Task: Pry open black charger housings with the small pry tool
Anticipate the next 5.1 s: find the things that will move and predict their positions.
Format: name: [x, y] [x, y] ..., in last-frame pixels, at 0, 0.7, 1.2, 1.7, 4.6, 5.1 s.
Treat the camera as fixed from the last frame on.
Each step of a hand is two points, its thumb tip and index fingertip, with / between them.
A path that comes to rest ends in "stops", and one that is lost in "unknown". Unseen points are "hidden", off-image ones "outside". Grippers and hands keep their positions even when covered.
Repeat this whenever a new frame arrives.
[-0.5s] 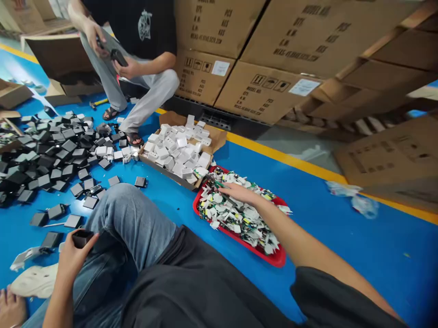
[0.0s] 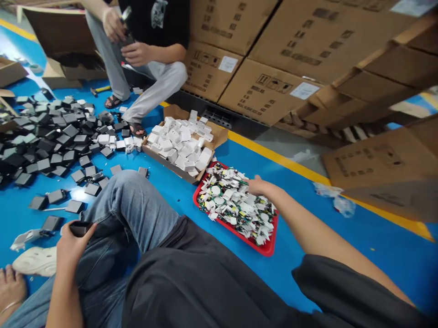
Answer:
black charger housing: [87, 224] [85, 230] [90, 229] [89, 228] [94, 216] [94, 217]
black charger: hidden [119, 182] [119, 181] [129, 173] hidden hidden

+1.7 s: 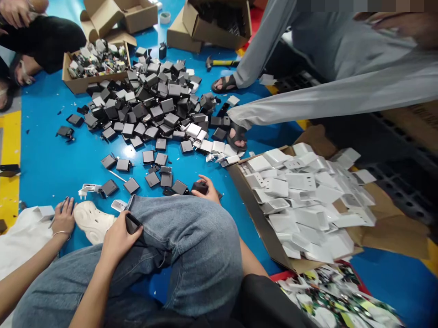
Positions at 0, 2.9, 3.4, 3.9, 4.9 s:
black charger housing: [132, 223] [143, 216] [142, 217] [141, 213] hidden
left hand: [140, 224]/[130, 214] [132, 207]/[147, 206] [131, 208]/[147, 205] [131, 207]/[146, 204] [82, 221]/[99, 210]

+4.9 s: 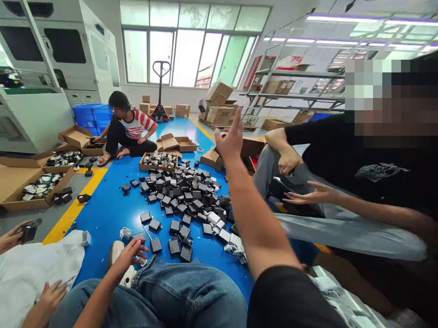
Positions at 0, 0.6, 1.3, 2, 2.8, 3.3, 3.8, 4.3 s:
black charger with exposed white insides: hidden [99, 226] [99, 226] [150, 245] [142, 255] [134, 246] [130, 293] [77, 302]
left hand: [143, 238]/[146, 239] [149, 273]/[149, 266] [139, 254]/[134, 249] [145, 256]/[139, 254] [150, 264]/[147, 243] [158, 266]/[146, 243] [150, 312]/[139, 291] [91, 300]/[74, 292]

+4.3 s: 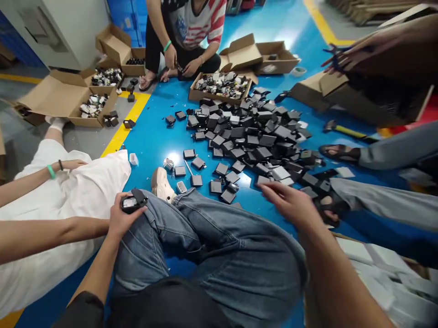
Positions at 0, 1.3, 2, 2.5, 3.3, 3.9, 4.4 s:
black charger with exposed white insides: [133, 201] [131, 199] [140, 203] [141, 204] [132, 203] stops
thin white stick: hidden [157, 192] [143, 211] [143, 209] [154, 188] [153, 191] [200, 165]
left hand: [144, 205]/[130, 196] [134, 202]/[125, 197] [145, 207]/[139, 196] [142, 211]/[140, 196] [137, 205]/[131, 195] [138, 204]/[131, 194] [141, 207]/[138, 195]
right hand: [260, 188]/[254, 189] [162, 199]/[159, 199] [146, 213]/[151, 213] [143, 214]/[147, 213] [159, 186]/[159, 189] [158, 193]/[152, 186] [198, 151]/[192, 156]

